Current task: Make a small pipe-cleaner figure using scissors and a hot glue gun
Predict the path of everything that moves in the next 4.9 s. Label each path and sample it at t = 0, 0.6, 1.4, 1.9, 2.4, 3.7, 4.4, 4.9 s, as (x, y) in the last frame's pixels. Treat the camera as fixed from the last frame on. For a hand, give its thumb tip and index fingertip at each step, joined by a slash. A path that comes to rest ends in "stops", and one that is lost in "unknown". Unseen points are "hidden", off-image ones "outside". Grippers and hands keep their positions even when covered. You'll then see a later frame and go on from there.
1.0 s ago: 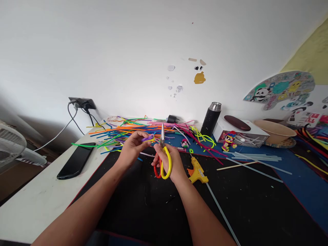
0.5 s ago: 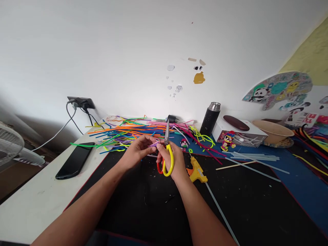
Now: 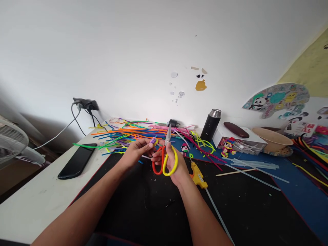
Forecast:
scissors with red and yellow handles: (167, 150) (161, 157) (160, 160) (160, 160) (162, 158) (166, 154) stops
small yellow, pink and purple pipe-cleaner piece: (153, 141) (145, 136) (149, 140) (149, 141) (149, 140) (155, 147) (157, 151) (156, 147)
left hand: (154, 144)/(155, 145) (150, 139)/(149, 134) (153, 143)/(151, 138) (152, 144)/(151, 140) (153, 143)/(150, 140) (157, 148)/(156, 146) (155, 150)/(155, 149) (156, 147)/(155, 144)
right hand: (169, 141)/(157, 142) (155, 149)/(152, 154) (150, 155)/(155, 164) (150, 156)/(157, 166) (155, 152)/(158, 161) (160, 145)/(162, 156) (160, 146)/(163, 156) (163, 143)/(164, 153)

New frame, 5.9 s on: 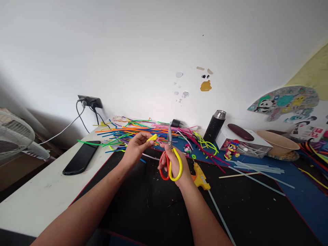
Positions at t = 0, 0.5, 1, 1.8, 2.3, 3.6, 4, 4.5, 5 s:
scissors with red and yellow handles: (170, 154) (166, 153) (162, 158) (161, 159) (162, 159) (164, 158) (160, 161) stops
small yellow, pink and purple pipe-cleaner piece: (153, 139) (148, 136) (149, 137) (150, 139) (151, 139) (148, 135) stops
left hand: (156, 141)/(152, 137) (151, 137)/(148, 134) (151, 138)/(150, 135) (153, 139)/(152, 136) (154, 139)/(152, 137) (151, 135)/(149, 134) stops
right hand: (167, 143)/(160, 148) (165, 145)/(156, 146) (154, 152)/(154, 158) (153, 155)/(156, 163) (154, 154)/(160, 164) (157, 150)/(156, 158) (152, 155)/(155, 165) (151, 156)/(156, 165) (152, 155)/(158, 166)

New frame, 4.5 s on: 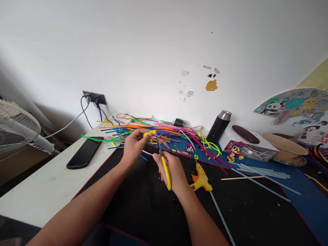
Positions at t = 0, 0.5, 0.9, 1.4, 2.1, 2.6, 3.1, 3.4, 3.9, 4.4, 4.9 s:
right hand: (154, 154)/(158, 164) (154, 154)/(160, 165) (155, 156)/(162, 166) (156, 156)/(160, 165) (149, 159)/(154, 163) (146, 163)/(153, 162) (145, 166)/(152, 161) (145, 164)/(153, 162) (155, 155)/(160, 166) (158, 149)/(156, 158) (159, 152)/(151, 156)

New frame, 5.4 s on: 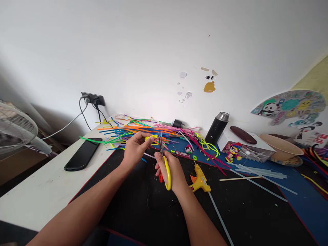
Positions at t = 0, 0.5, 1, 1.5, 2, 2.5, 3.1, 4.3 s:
scissors with red and yellow handles: (163, 160) (162, 161) (162, 161) (163, 161) (168, 157) (170, 155) (173, 155) (175, 154)
small yellow, pink and purple pipe-cleaner piece: (152, 138) (153, 139) (153, 139) (153, 140) (152, 138) (156, 140) (160, 146) (160, 147)
left hand: (155, 137)/(153, 137) (157, 138)/(153, 139) (156, 139)/(153, 139) (157, 139)/(154, 140) (154, 137)/(153, 139) (158, 139)/(156, 137) (163, 147)/(161, 145) (161, 146)/(160, 145)
right hand: (155, 152)/(156, 161) (154, 154)/(157, 164) (154, 154)/(157, 164) (154, 155)/(161, 166) (159, 150)/(160, 158) (162, 147)/(161, 155) (167, 144)/(167, 156) (170, 143)/(168, 150)

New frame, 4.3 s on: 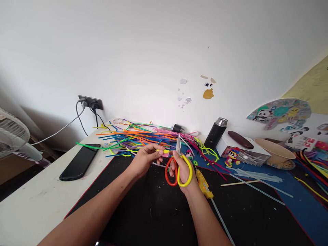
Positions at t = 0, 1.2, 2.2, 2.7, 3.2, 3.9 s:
right hand: (173, 150)/(170, 156) (172, 151)/(171, 163) (172, 150)/(167, 158) (174, 150)/(168, 156) (172, 152)/(167, 150) (171, 152)/(167, 157)

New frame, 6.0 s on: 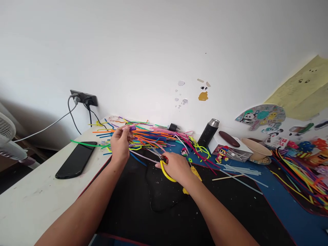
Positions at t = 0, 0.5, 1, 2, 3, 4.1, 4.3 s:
scissors with red and yellow handles: (164, 161) (157, 167) stops
small yellow, pink and purple pipe-cleaner piece: (131, 128) (143, 134) (150, 140) (159, 147) stops
left hand: (130, 126)/(130, 128) (144, 131)/(144, 135) (154, 138)/(154, 139) (161, 144)/(160, 146) (165, 148)/(164, 148) (166, 150)/(162, 153) (163, 147)/(160, 151)
right hand: (155, 163)/(162, 159) (160, 172)/(157, 163) (158, 173)/(155, 162) (164, 142)/(161, 144) (165, 148)/(163, 149) (164, 149)/(163, 153) (163, 149)/(161, 149)

